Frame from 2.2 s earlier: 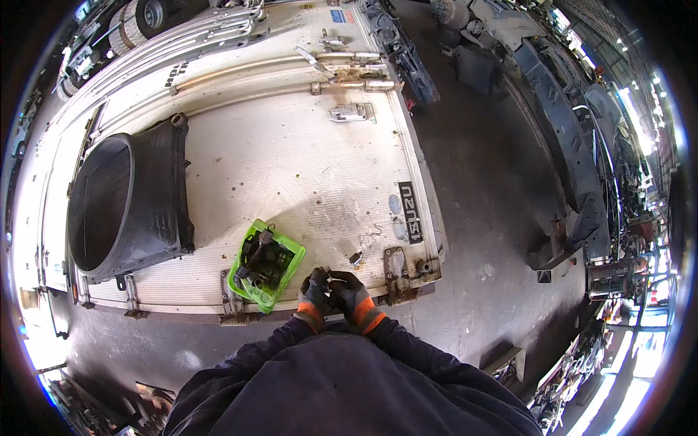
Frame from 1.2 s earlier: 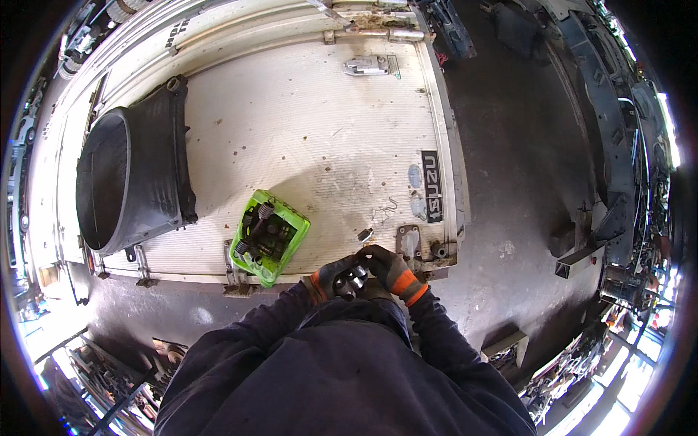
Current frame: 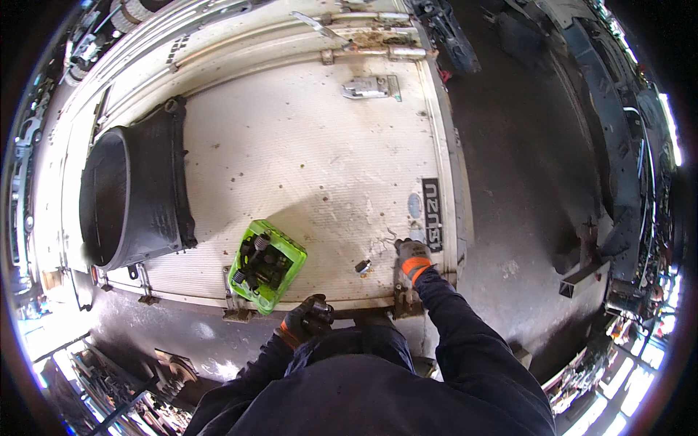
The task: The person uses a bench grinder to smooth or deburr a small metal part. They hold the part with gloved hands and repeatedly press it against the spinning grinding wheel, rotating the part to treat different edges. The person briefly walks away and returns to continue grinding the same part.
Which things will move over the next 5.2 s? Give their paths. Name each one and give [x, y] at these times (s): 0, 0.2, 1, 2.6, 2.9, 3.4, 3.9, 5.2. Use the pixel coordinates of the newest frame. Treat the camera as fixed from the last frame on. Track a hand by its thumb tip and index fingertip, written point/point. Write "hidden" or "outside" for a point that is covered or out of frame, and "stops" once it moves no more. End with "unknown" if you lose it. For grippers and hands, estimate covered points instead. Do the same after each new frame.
dark cylindrical metal roller: [321, 313] [303, 320] hidden [535, 364] [540, 397] outside outside hidden
left hand: [312, 304]/[325, 299] [300, 312]/[306, 300] [235, 319]/[244, 314] [548, 358]/[543, 365] [545, 398]/[541, 399] outside outside outside
right hand: [402, 252]/[398, 245] [390, 258]/[389, 241] [360, 289]/[361, 284] [440, 420]/[439, 414] [469, 427]/[469, 423] outside outside outside

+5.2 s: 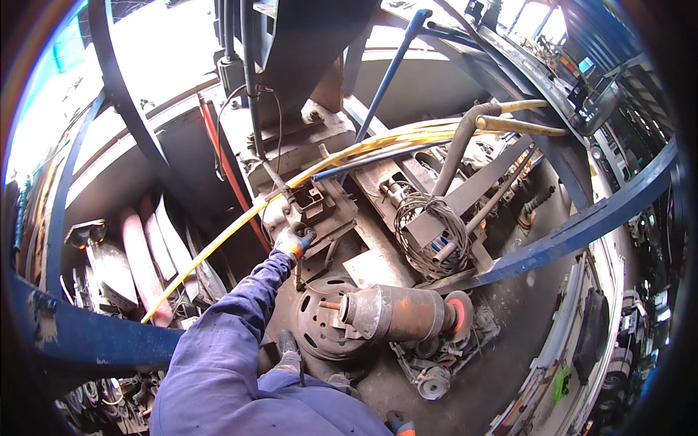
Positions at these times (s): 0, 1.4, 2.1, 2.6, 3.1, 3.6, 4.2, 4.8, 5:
left hand: [314, 236]/[306, 232] [304, 241]/[305, 225] [298, 250]/[291, 235] [289, 257]/[285, 250] [279, 230]/[273, 226] [291, 232]/[285, 221] [289, 229]/[282, 218] [327, 244]/[326, 234] [336, 229]/[339, 216]
right hand: [389, 417]/[388, 417] [390, 413]/[391, 410] [391, 414]/[395, 410] [387, 412]/[389, 409] [384, 411]/[386, 408] [379, 417]/[384, 413] [378, 414]/[381, 412] [376, 412]/[378, 406] [377, 416]/[380, 413]

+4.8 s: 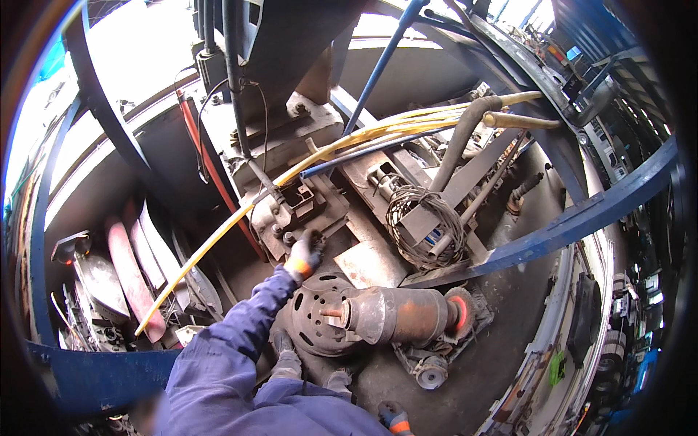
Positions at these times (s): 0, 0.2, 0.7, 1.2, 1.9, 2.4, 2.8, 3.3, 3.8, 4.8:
dark cylindrical metal roller: hidden hidden hidden hidden [456, 370] [451, 376] [456, 381] [460, 373] [482, 362] [455, 358]
shiny steel pin: hidden hidden hidden hidden [458, 365] [450, 373] [457, 378] [459, 370] [475, 363] [447, 356]
left hand: [320, 245]/[318, 234] [327, 228]/[329, 214] [320, 227]/[317, 216] [316, 224]/[313, 210] [281, 309]/[277, 303] [369, 334]/[345, 325] [367, 332]/[346, 321] [369, 328]/[343, 318] [429, 373]/[420, 364] [456, 360]/[454, 353]
right hand: [379, 409]/[381, 402] [382, 414]/[385, 410] [393, 417]/[391, 425] [400, 414]/[397, 415] [452, 375]/[448, 363] [447, 386]/[444, 372] [453, 385]/[450, 375] [453, 382]/[457, 368] [477, 374]/[478, 355] [461, 354]/[449, 358]

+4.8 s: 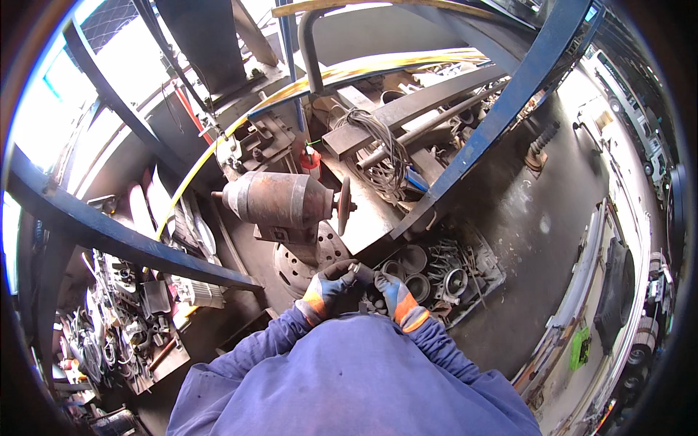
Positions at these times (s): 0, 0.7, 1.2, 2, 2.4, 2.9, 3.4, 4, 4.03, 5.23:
dark cylindrical metal roller: [365, 275] [350, 248] [347, 248] [346, 250] [341, 248] [336, 247] [331, 248] [342, 247] [342, 247] [331, 248]
left hand: [355, 271]/[360, 265] [345, 248]/[349, 245] [341, 247]/[341, 246] [333, 243]/[334, 243] [327, 244]/[328, 242] [321, 245]/[323, 244] [318, 245]/[320, 243] [328, 245]/[330, 245] [328, 245]/[330, 245] [320, 243]/[321, 243]
right hand: [376, 272]/[367, 279] [358, 251]/[355, 255] [357, 250]/[355, 252] [356, 250]/[358, 247] [353, 247]/[355, 242] [350, 246]/[352, 241] [346, 245]/[350, 239] [354, 246]/[357, 238] [354, 246]/[357, 238] [343, 248]/[349, 238]

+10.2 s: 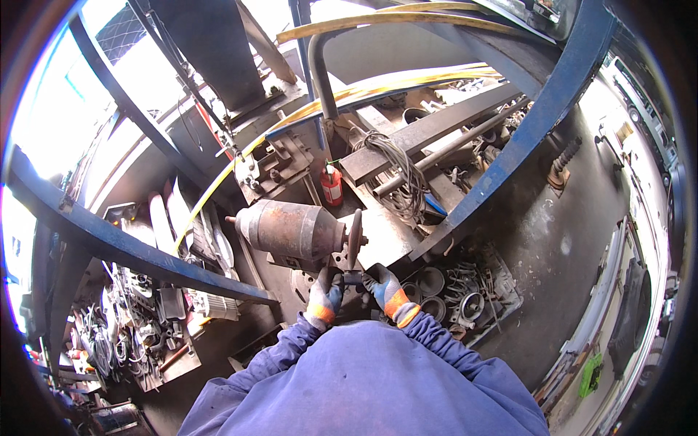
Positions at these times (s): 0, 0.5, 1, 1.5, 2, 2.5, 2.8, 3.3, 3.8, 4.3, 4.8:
dark cylindrical metal roller: [352, 278] [352, 277] [352, 309] [291, 365] [263, 372] [285, 360] [287, 362] [339, 320] [358, 284] [359, 273] [357, 276]
shiny steel pin: hidden hidden [339, 306] [277, 361] [251, 369] [189, 341] [210, 348] [285, 331] hidden hidden hidden
left hand: [339, 276]/[339, 272] [338, 276]/[340, 270] [336, 312]/[336, 296] [282, 372]/[285, 348] [256, 380]/[253, 362] [184, 342]/[188, 332] [199, 343]/[207, 337] [289, 332]/[297, 324] [359, 292]/[357, 281] [359, 273]/[352, 273] [355, 277]/[347, 275]
right hand: [362, 274]/[363, 272] [361, 277]/[366, 275] [351, 308]/[350, 307] [298, 369]/[296, 367] [260, 386]/[269, 355] [292, 362]/[282, 349] [294, 372]/[285, 354] [331, 330]/[336, 317] [359, 292]/[361, 281] [352, 273]/[350, 273] [342, 278]/[343, 275]

